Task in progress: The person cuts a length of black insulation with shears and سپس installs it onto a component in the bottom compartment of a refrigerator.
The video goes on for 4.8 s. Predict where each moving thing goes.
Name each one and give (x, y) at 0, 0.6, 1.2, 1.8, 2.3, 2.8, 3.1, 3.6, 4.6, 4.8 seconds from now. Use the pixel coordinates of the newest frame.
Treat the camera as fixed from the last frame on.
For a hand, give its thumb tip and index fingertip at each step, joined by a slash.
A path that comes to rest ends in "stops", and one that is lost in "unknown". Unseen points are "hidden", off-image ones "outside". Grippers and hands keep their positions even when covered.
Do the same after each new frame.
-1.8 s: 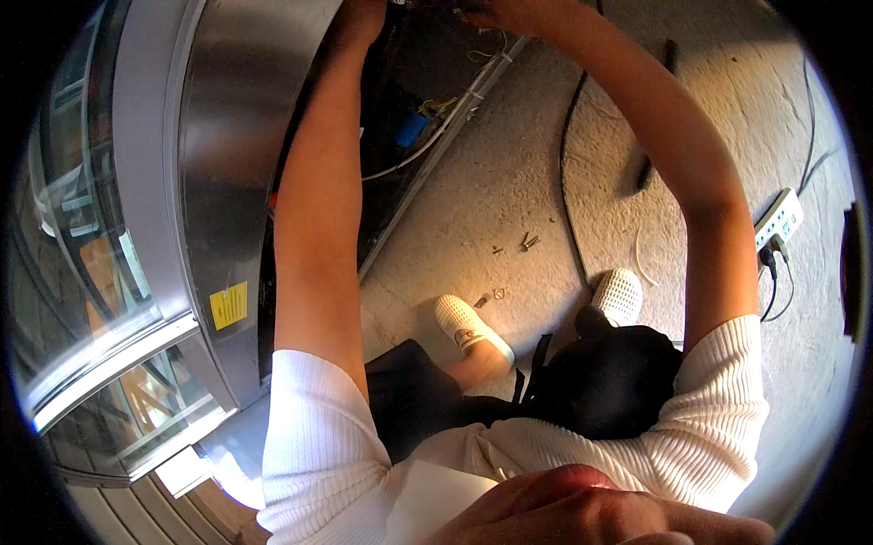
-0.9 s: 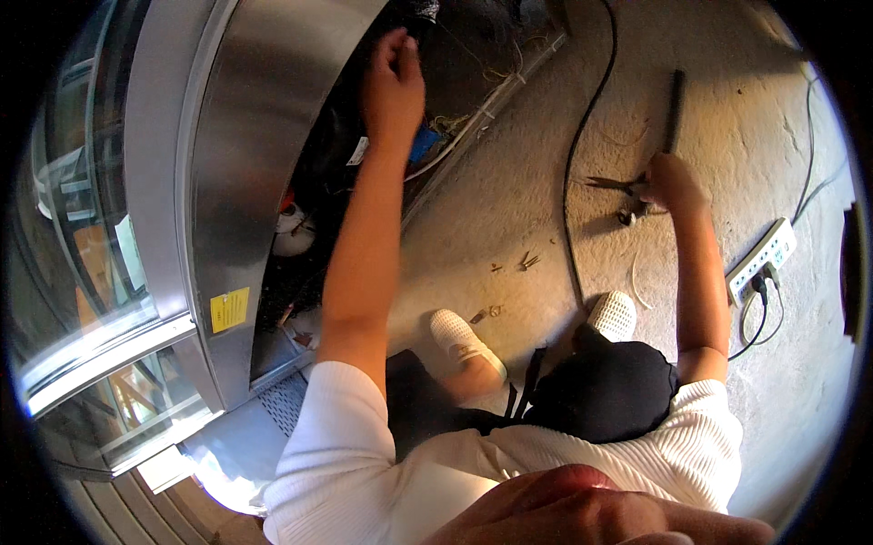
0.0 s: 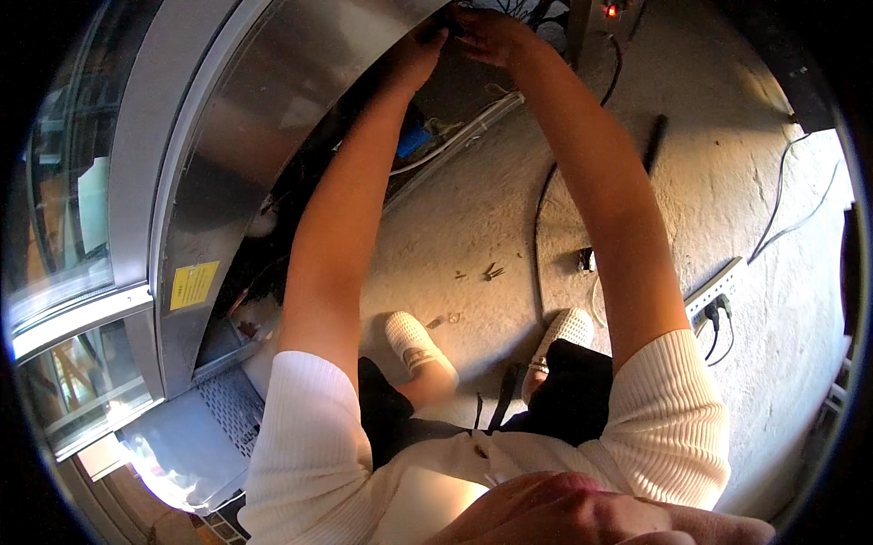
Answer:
short black insulation piece: (452, 29) (438, 26) (437, 38) (454, 34) (444, 36) (433, 39) (437, 40) (440, 35) (429, 47) (421, 48)
left hand: (450, 32)/(436, 21) (433, 27)/(423, 22) (426, 24)/(417, 21) (442, 24)/(430, 24) (433, 15)/(426, 19) (423, 19)/(434, 19) (420, 25)/(422, 25) (448, 36)/(425, 14) (421, 42)/(410, 36) (404, 48)/(401, 39)
right hand: (457, 13)/(451, 15) (451, 15)/(453, 19) (449, 40)/(445, 39) (456, 42)/(451, 42) (458, 27)/(453, 30) (457, 40)/(450, 35) (458, 40)/(458, 43) (469, 22)/(456, 21) (448, 40)/(441, 47) (434, 47)/(435, 50)

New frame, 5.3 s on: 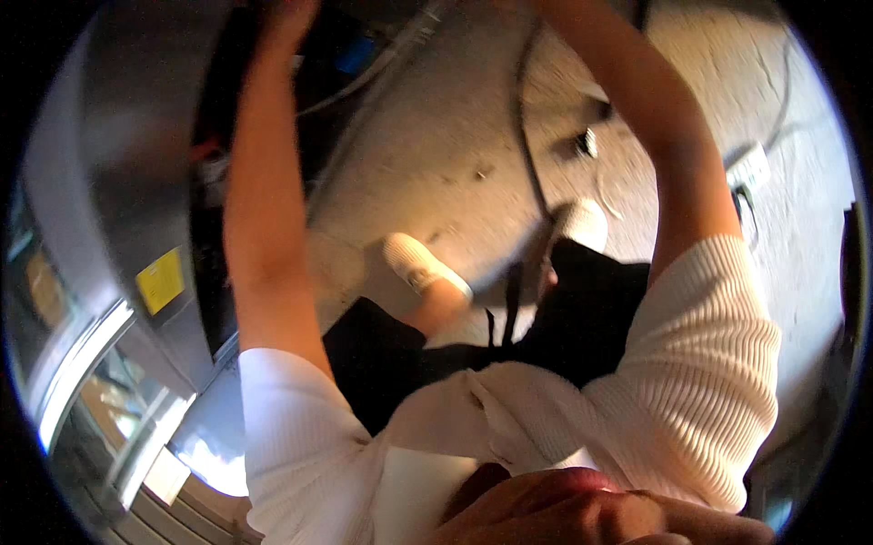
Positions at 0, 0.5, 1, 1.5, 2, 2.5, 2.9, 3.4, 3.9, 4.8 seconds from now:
metal shears with dark handles: (597, 95) (617, 100) (624, 74) (425, 23) (413, 18) (395, 12) (385, 13) (388, 8) (395, 7) (411, 17)
left hand: outside (366, 25)/(367, 17) outside outside outside outside outside outside outside outside
right hand: outside (633, 110)/(634, 100) (631, 101)/(630, 87) (424, 2)/(447, 36) (414, 7)/(440, 31) outside/(424, 22) outside/(418, 21) outside/(413, 19) outside/(421, 21) (405, 6)/(419, 26)

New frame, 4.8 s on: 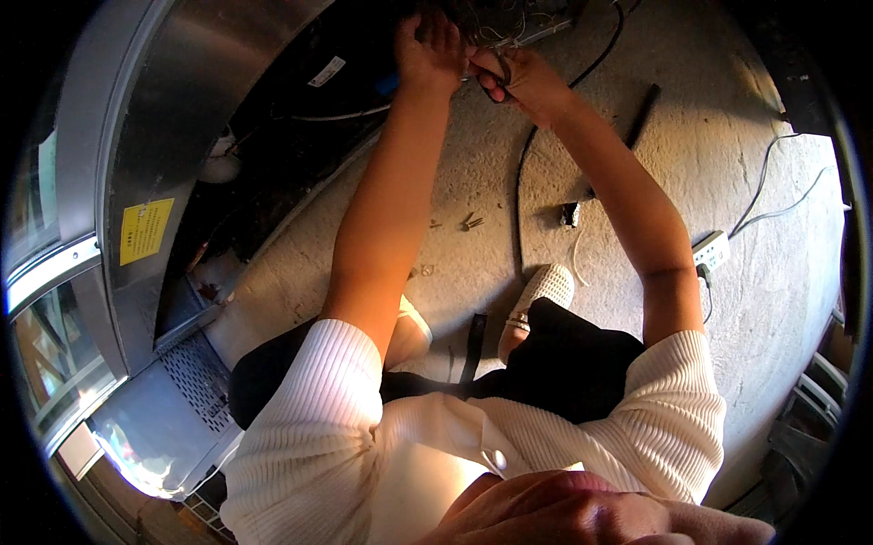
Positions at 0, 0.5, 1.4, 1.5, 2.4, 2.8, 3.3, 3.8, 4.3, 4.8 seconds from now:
metal shears with dark handles: (480, 63) (476, 51) (474, 53) (470, 52) (471, 53) (480, 59) (578, 174) (585, 192) hidden hidden
short black insulation piece: (434, 18) (438, 10) (436, 9) (435, 8) (433, 4) (434, 4) (432, 13) outside outside (415, 2)
left hand: (411, 17)/(424, 16) outside (411, 2)/outside (413, 2)/(421, 1) outside/(418, 2) outside/(419, 2) (425, 15)/(427, 14) (409, 0)/outside (411, 3)/outside (412, 8)/outside
right hand: (468, 51)/(469, 72) (471, 29)/(468, 60) (460, 43)/(469, 71) (456, 51)/(470, 77) (461, 51)/(470, 83) (470, 73)/(485, 85) (580, 181)/(594, 188) (448, 9)/(439, 9) outside outside

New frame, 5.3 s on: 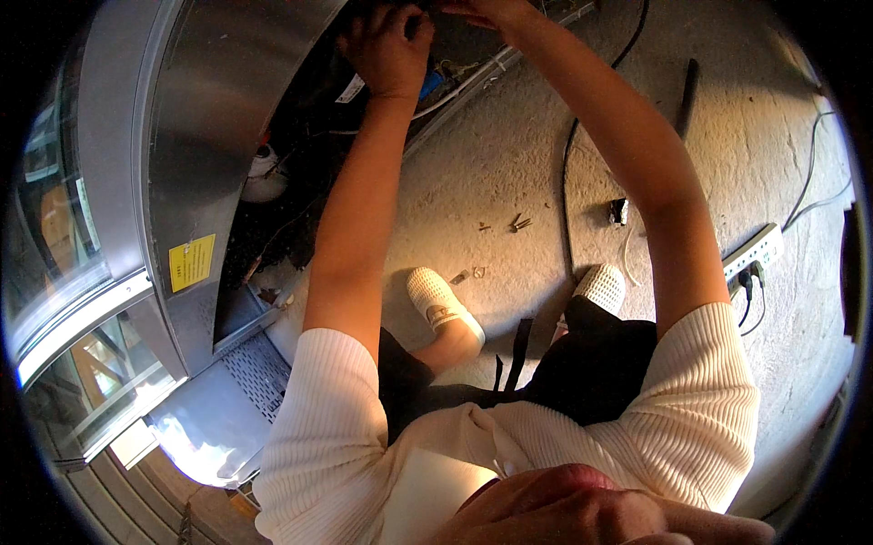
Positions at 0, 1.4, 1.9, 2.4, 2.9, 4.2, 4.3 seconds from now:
right hand: outside outside outside outside outside/(441, 1) (445, 2)/(446, 5) outside/(445, 3)

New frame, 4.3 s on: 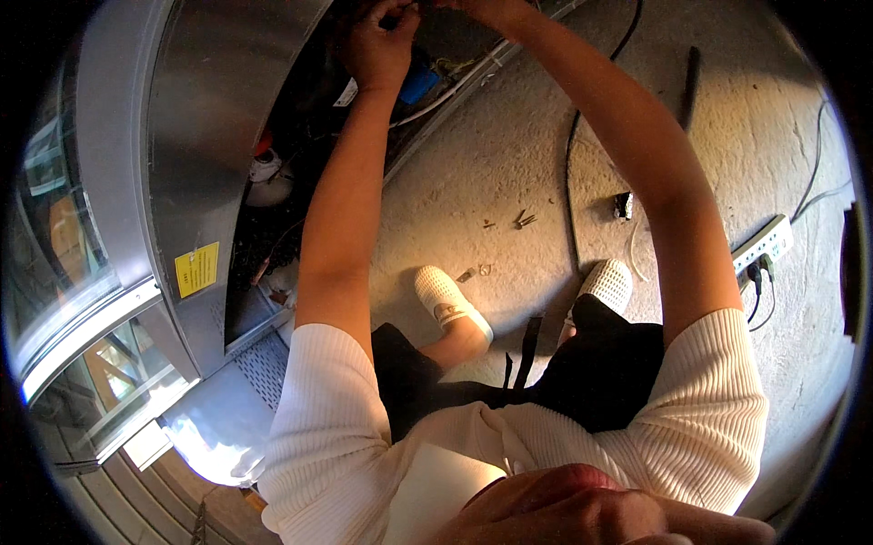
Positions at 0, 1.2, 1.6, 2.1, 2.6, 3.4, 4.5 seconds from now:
short black insulation piece: hidden outside outside outside outside (422, 2) (416, 9)
left hand: (411, 9)/(404, 5) outside outside outside outside (410, 17)/outside (416, 12)/outside
right hand: outside/(439, 2) outside outside outside outside outside outside/(440, 6)

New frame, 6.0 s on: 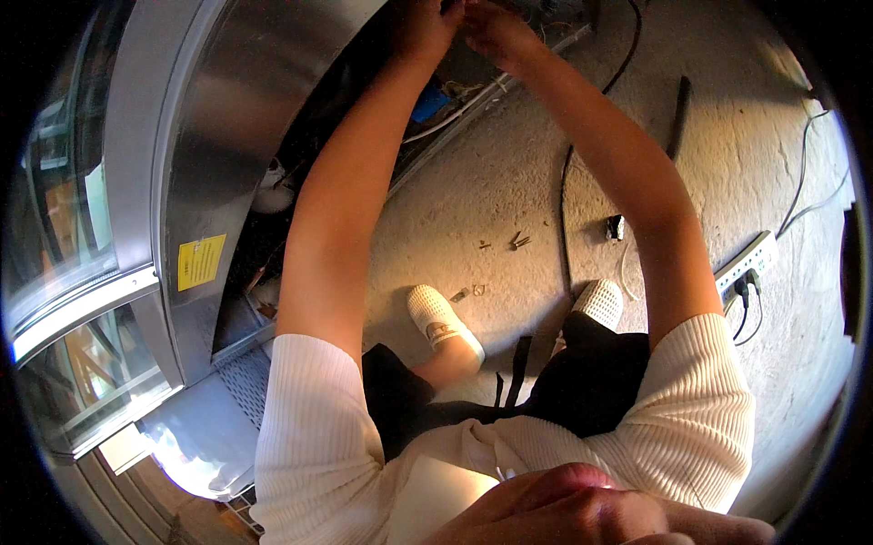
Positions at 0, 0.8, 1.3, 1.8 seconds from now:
short black insulation piece: (453, 5) (444, 20) (446, 26) (438, 22)
left hand: outside (452, 28)/(432, 1) (436, 32)/outside (435, 26)/(427, 1)

